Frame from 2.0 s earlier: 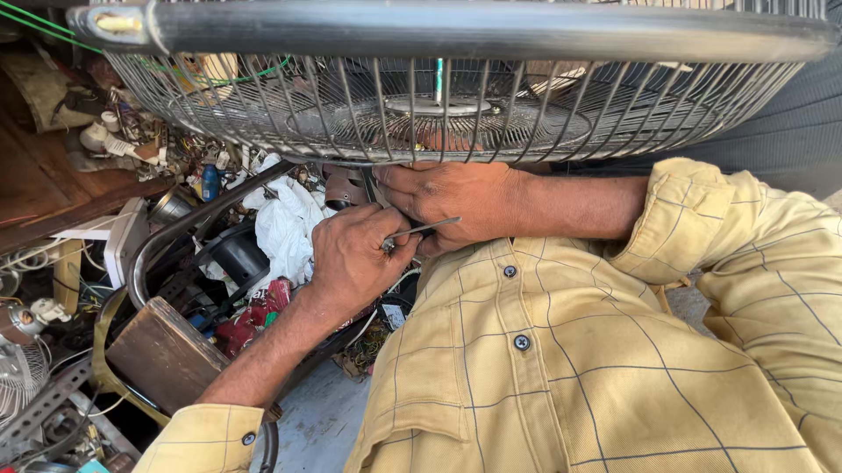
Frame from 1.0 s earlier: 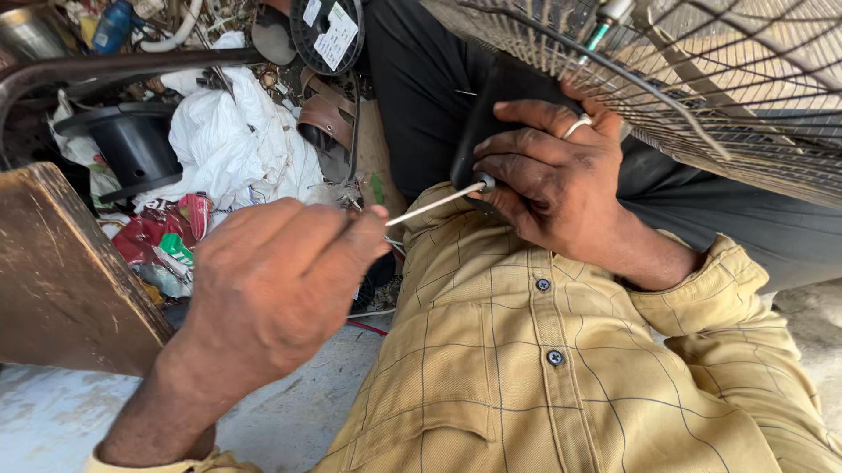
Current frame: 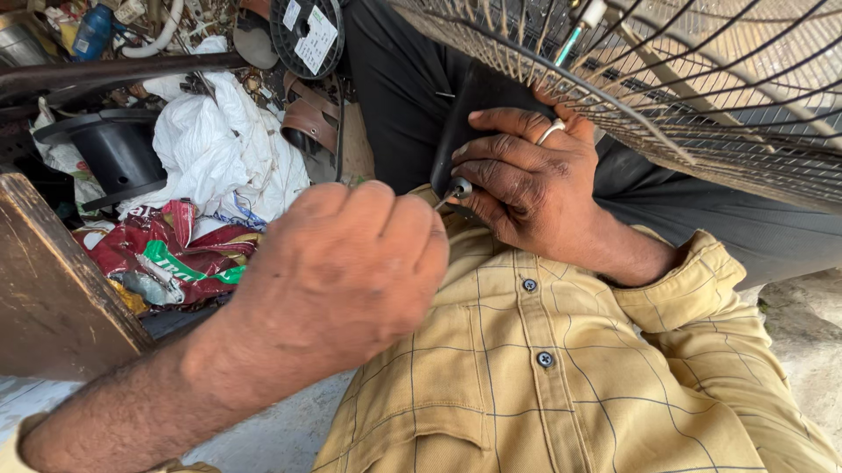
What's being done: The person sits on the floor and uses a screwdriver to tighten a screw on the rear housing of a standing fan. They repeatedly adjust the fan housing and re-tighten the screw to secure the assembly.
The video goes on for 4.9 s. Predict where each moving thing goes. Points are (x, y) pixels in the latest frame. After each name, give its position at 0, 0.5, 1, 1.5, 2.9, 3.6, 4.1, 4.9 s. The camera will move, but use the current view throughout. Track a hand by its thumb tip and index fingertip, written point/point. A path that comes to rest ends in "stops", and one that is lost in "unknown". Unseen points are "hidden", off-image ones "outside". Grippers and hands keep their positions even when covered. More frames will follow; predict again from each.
standing fan with wire cage and black motor housing: (559, 59) (557, 64) (559, 64) (558, 68) (570, 59) (573, 62) (572, 60) (462, 69)
blue-handled screwdriver: (438, 206) (446, 199) hidden hidden hidden hidden hidden (366, 209)
left hand: (410, 256)/(399, 248) (419, 249)/(405, 259) (428, 243)/(427, 251) (449, 242)/(436, 242) (440, 231)/(431, 220) (441, 232)/(431, 233) (427, 240)/(419, 236) (468, 247)/(392, 112)

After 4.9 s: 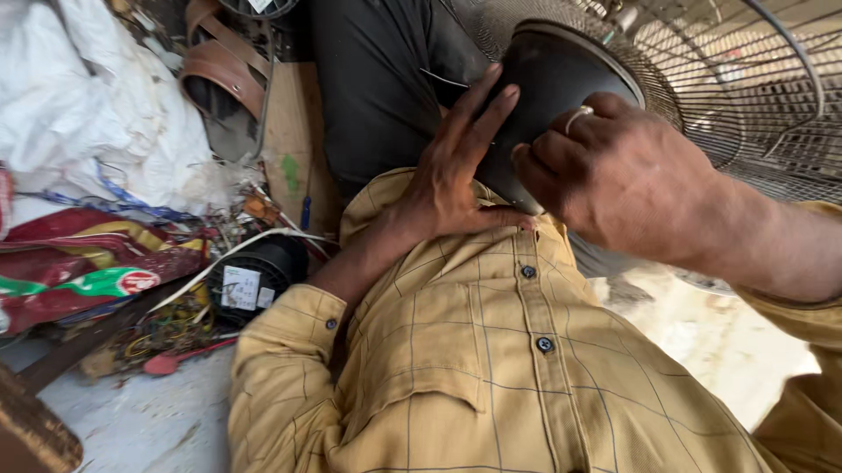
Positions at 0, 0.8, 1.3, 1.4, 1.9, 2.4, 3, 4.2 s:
standing fan with wire cage and black motor housing: (592, 59) (533, 54) (536, 48) (536, 48) (546, 44) (547, 45) (546, 41) (535, 42)
left hand: (536, 231)/(510, 88) (514, 234)/(473, 87) (525, 226)/(483, 79) stops
right hand: (549, 179)/(542, 159) (496, 184)/(553, 175) (523, 178)/(538, 153) (499, 165)/(539, 144) (511, 155)/(574, 167) (534, 170)/(579, 165) (511, 158)/(574, 165) (506, 165)/(562, 150)

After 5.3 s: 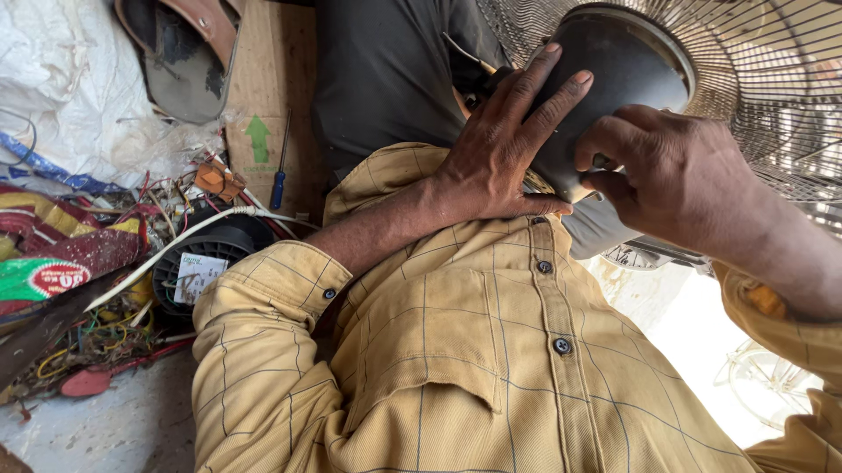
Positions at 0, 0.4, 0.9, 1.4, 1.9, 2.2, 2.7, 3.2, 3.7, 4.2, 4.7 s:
right hand: (589, 180)/(593, 161) (582, 182)/(597, 157) (598, 182)/(648, 169) (590, 174)/(619, 148) (581, 168)/(635, 171) (628, 155)/(595, 147) (593, 181)/(620, 159) (594, 190)/(603, 162) (589, 176)/(609, 153) (589, 169)/(623, 158) (593, 179)/(644, 158)

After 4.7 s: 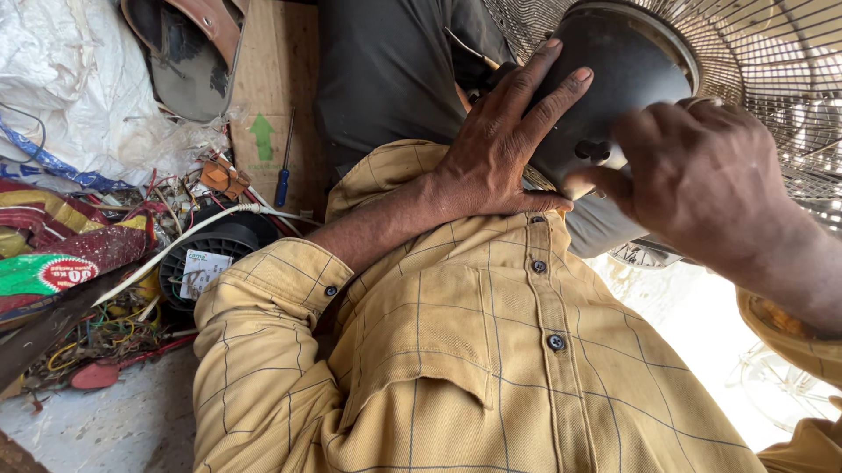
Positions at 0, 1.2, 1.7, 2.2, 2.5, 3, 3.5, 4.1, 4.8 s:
standing fan with wire cage and black motor housing: (631, 46) (632, 50) (634, 49) (634, 51) (633, 46) (635, 52) (638, 58) (641, 59) (635, 63)
right hand: (591, 179)/(643, 157) (600, 183)/(614, 148) (587, 199)/(627, 134) (593, 173)/(584, 163) (575, 177)/(613, 151) (573, 165)/(588, 143) (584, 177)/(588, 150) (584, 182)/(592, 150) (564, 181)/(593, 143)

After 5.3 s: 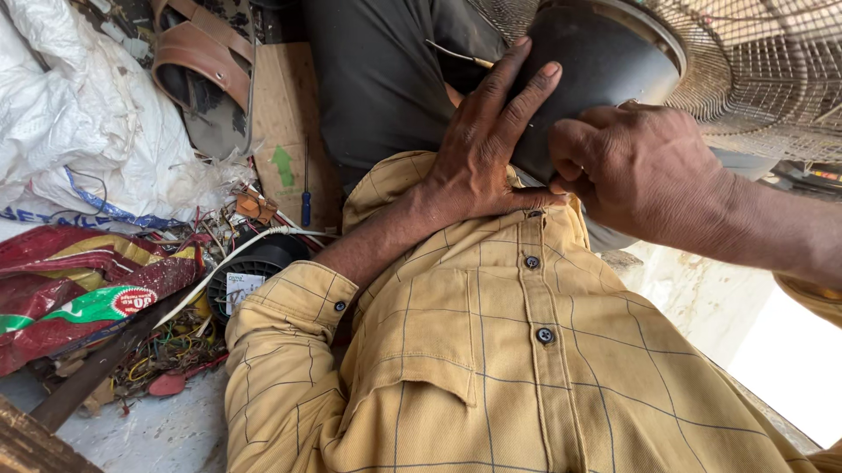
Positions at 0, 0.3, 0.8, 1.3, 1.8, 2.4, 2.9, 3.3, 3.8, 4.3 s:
standing fan with wire cage and black motor housing: (616, 39) (612, 33) (613, 34) (637, 37) (637, 61) (709, 52) (770, 65) (790, 55) (780, 47) (758, 59)
left hand: (569, 207)/(547, 75) (569, 206)/(549, 74) (565, 210)/(545, 67) (561, 168)/(571, 106) (587, 182)/(601, 149) (649, 190)/(676, 172) (718, 204)/(742, 189) (738, 199)/(758, 182) (753, 196)/(772, 163) (733, 203)/(745, 170)
right hand: (558, 175)/(578, 162) (552, 184)/(579, 165) (615, 159)/(636, 96) (559, 195)/(623, 132) (570, 200)/(620, 141) (678, 200)/(725, 134) (759, 215)/(784, 144) (782, 202)/(812, 135) (773, 203)/(800, 127) (756, 209)/(783, 133)

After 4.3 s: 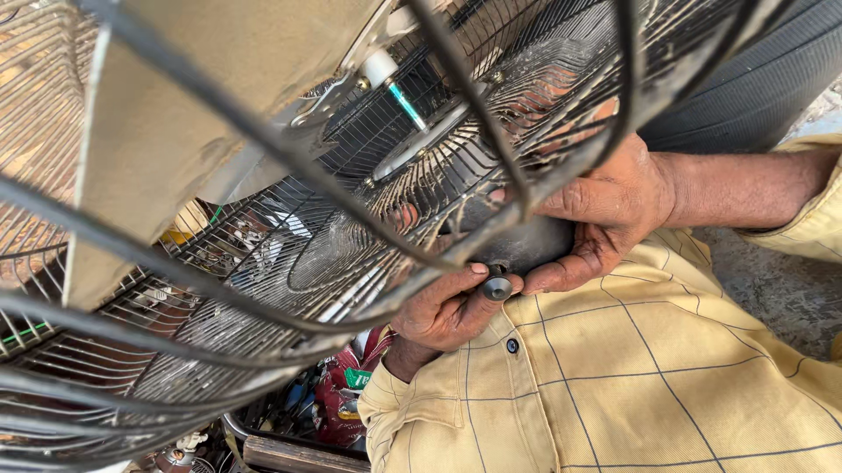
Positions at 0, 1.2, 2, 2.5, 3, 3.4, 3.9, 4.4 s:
standing fan with wire cage and black motor housing: (421, 151) (424, 144) (420, 150) (411, 145) (397, 165) (375, 156) (382, 178) (397, 187)
blue-handled screwdriver: hidden hidden hidden hidden hidden hidden (414, 233) (365, 332)
left hand: (508, 293)/(483, 270) (496, 289)/(494, 260) (491, 303)/(484, 257) (474, 287)/(461, 253) (338, 275)/(311, 270) (426, 238)/(403, 228) (393, 244)/(388, 237) (348, 363)/(324, 377)
right hand: (538, 288)/(499, 201) (554, 284)/(504, 234) (544, 290)/(506, 233) (506, 279)/(479, 218) (460, 274)/(457, 247) (450, 251)/(451, 226) (451, 273)/(446, 246) (454, 292)/(448, 261)

